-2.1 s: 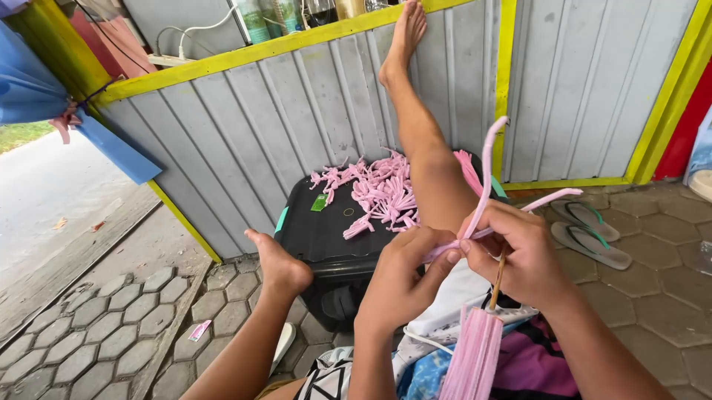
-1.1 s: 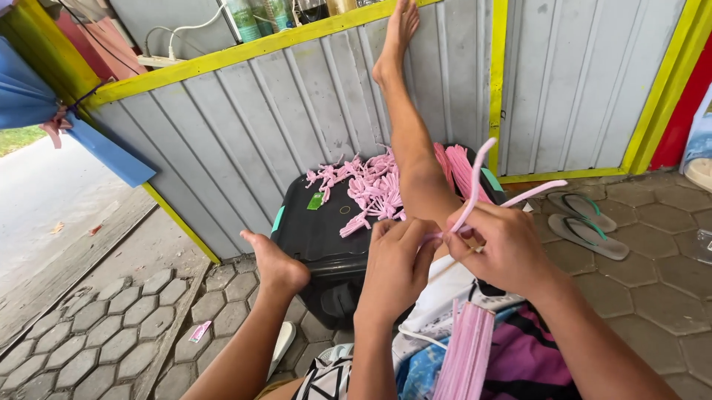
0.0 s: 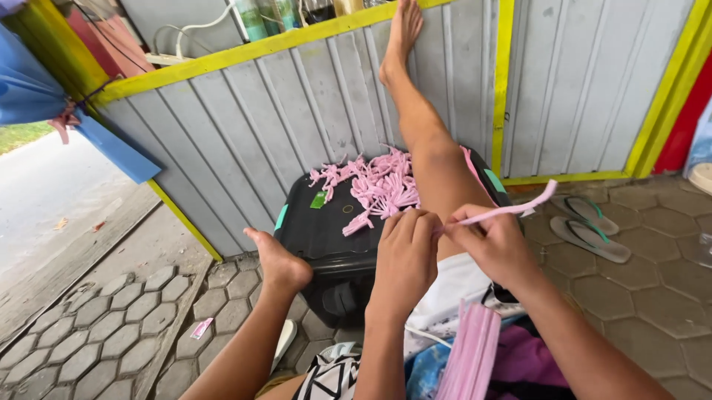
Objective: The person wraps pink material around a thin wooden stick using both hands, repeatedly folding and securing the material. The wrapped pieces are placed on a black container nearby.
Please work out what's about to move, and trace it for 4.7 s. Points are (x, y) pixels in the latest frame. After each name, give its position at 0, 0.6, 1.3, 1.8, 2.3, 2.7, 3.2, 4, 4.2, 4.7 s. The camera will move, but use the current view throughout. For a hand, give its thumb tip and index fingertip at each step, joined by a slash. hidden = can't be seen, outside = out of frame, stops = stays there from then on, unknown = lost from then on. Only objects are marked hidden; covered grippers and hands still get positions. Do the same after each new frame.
thin wooden stick: (489, 258) (502, 252) (518, 264) (503, 283) (480, 282) (484, 270) (489, 256) (515, 220) (520, 207) (530, 185)
pink pipe cleaner with tassel: (443, 229) (452, 233) (458, 234) (450, 235) (425, 242) (429, 225) (437, 229) (456, 213) (448, 219) (400, 218)
left hand: (436, 226)/(437, 227) (452, 239)/(461, 238) (452, 245)/(452, 242) (457, 235)/(453, 229) (420, 232)/(410, 234) (425, 222)/(418, 225) (425, 222)/(426, 226) (458, 222)/(446, 220) (442, 217)/(443, 210) (384, 212)/(391, 211)
right hand: (450, 228)/(449, 235) (461, 233)/(452, 230) (470, 232)/(467, 224) (458, 238)/(461, 228) (431, 250)/(431, 253) (437, 229)/(438, 230) (439, 238)/(437, 238) (460, 210)/(450, 217) (449, 220)/(438, 211) (497, 191)/(505, 177)

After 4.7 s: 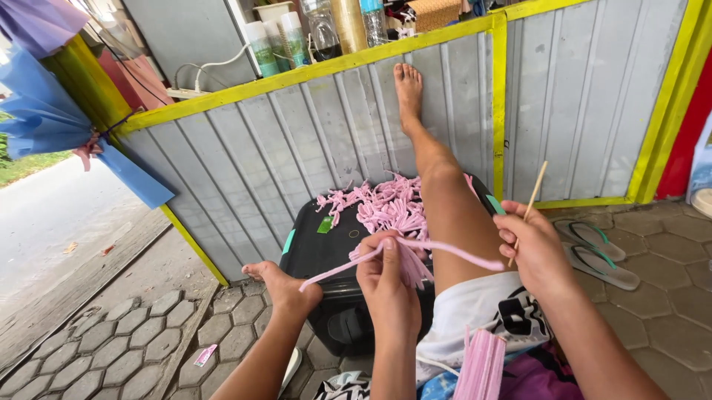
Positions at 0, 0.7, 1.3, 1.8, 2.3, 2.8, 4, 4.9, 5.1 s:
thin wooden stick: (528, 213) (440, 242) (429, 243) (434, 246) (422, 247) (410, 247) hidden (420, 251) (448, 273)
pink pipe cleaner with tassel: (403, 246) (443, 253) (433, 250) (452, 254) (464, 282) (412, 264) (454, 264) (429, 254) (445, 275)
left hand: (388, 239)/(395, 238) (445, 255)/(443, 250) (426, 247)/(428, 243) (450, 254)/(452, 250) (467, 280)/(469, 273) (406, 254)/(408, 249) (450, 262)/(453, 261) (260, 249)/(298, 264) (257, 249)/(302, 252)
right hand: (497, 219)/(504, 206) (458, 249)/(454, 262) (440, 268)/(440, 242) (488, 255)/(488, 245) (456, 259)/(454, 257) (427, 297)/(427, 302) (473, 265)/(472, 272) (464, 259)/(464, 271) (476, 240)/(472, 241)

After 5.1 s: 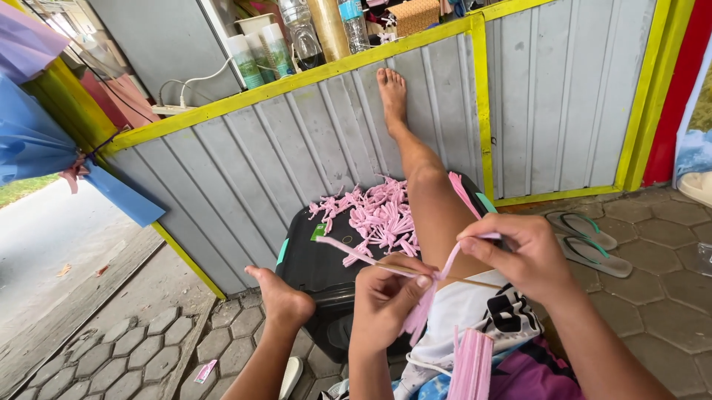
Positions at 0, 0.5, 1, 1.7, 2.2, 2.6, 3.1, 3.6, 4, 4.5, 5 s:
thin wooden stick: (439, 277) (393, 249) (454, 294) (408, 256) (430, 268) (407, 253) (432, 262) (426, 261) (440, 266) (435, 266) (402, 289)
pink pipe cleaner with tassel: (435, 280) (394, 259) (444, 293) (408, 263) (421, 272) (403, 261) (429, 269) (431, 269) (426, 273) (446, 277) (408, 300)
left hand: (245, 266)/(292, 265) (253, 266)/(293, 263) (247, 266)/(280, 289) (249, 262)/(300, 252) (249, 261)/(304, 252) (247, 264)/(299, 256) (251, 263)/(297, 261) (421, 263)/(430, 262) (413, 270)/(413, 264) (435, 270)/(445, 263) (402, 293)/(406, 288)
right hand: (462, 244)/(458, 245) (406, 287)/(413, 300) (467, 248)/(464, 247) (450, 268)/(453, 282) (427, 274)/(417, 267) (433, 268)/(431, 284) (439, 262)/(434, 260) (455, 244)/(457, 259) (447, 267)/(448, 275) (451, 244)/(462, 261) (424, 288)/(411, 298)

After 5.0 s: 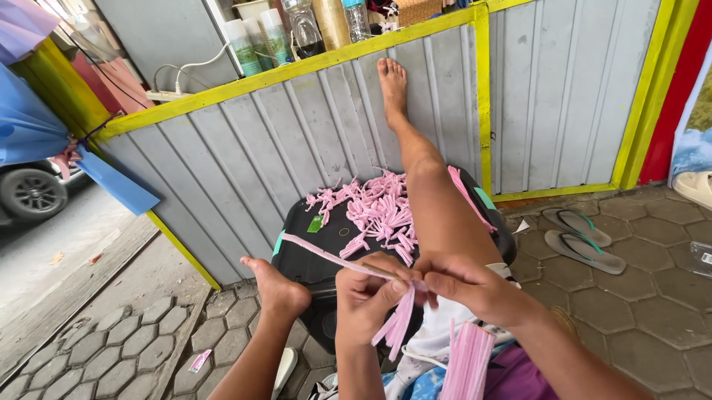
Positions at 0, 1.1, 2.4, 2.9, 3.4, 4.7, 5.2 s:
thin wooden stick: (403, 280) (413, 245) (422, 239) (479, 278) (424, 246) (472, 317) (432, 286)
pink pipe cleaner with tassel: (408, 291) (414, 241) (422, 254) (474, 269) (435, 262) (467, 306) (424, 270)
left hand: (403, 284)/(407, 279) (412, 239)/(427, 232) (414, 249)/(418, 241) (468, 282)/(461, 288) (416, 255)/(420, 250) (461, 321)/(460, 316) (405, 270)/(414, 270)
right hand: (424, 279)/(411, 289) (420, 257)/(417, 266) (436, 271)/(453, 283) (474, 248)/(469, 247) (455, 278)/(456, 282) (466, 251)/(461, 255) (454, 268)/(461, 282)

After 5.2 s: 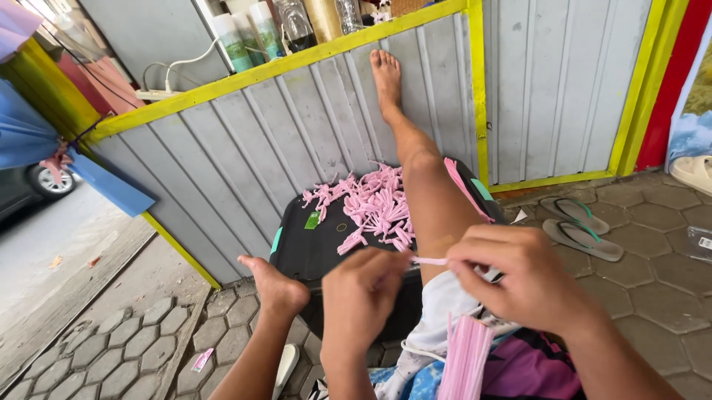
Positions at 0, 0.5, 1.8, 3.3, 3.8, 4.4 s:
thin wooden stick: (429, 277) (391, 250) (428, 258) (460, 309) (462, 228) (448, 221)
pink pipe cleaner with tassel: (421, 261) (392, 263) (421, 263) (450, 310) (462, 235) (447, 222)
left hand: (401, 262)/(410, 262) (379, 260)/(388, 257) (418, 270)/(424, 255) (442, 313)/(450, 304) (449, 246)/(456, 240) (444, 234)/(443, 222)
right hand: (450, 259)/(457, 272) (400, 298)/(408, 311) (425, 266)/(414, 273) (462, 297)/(465, 307) (468, 230)/(461, 243) (455, 233)/(440, 225)

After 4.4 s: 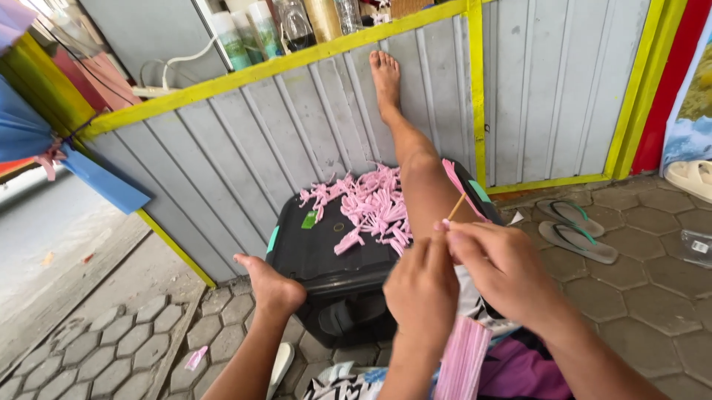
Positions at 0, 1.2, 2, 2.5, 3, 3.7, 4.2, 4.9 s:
thin wooden stick: (446, 223) (430, 247) (437, 238) (441, 232) (438, 238) (365, 230) (370, 236) (372, 236)
pink pipe cleaner with tassel: (445, 224) (425, 253) (439, 268) (438, 241) (455, 226) hidden hidden hidden
left hand: (442, 236)/(441, 225) (416, 260)/(412, 254) (427, 260)/(427, 262) (423, 250)/(424, 241) (423, 253)/(424, 250) (364, 240)/(365, 256) (369, 244)/(373, 258) (370, 245)/(373, 260)
right hand: (453, 235)/(438, 228) (445, 245)/(442, 237) (441, 253)/(449, 258) (470, 220)/(476, 182) (448, 226)/(441, 228) (419, 261)/(406, 244) (450, 329)/(450, 330) (478, 349)/(479, 348)

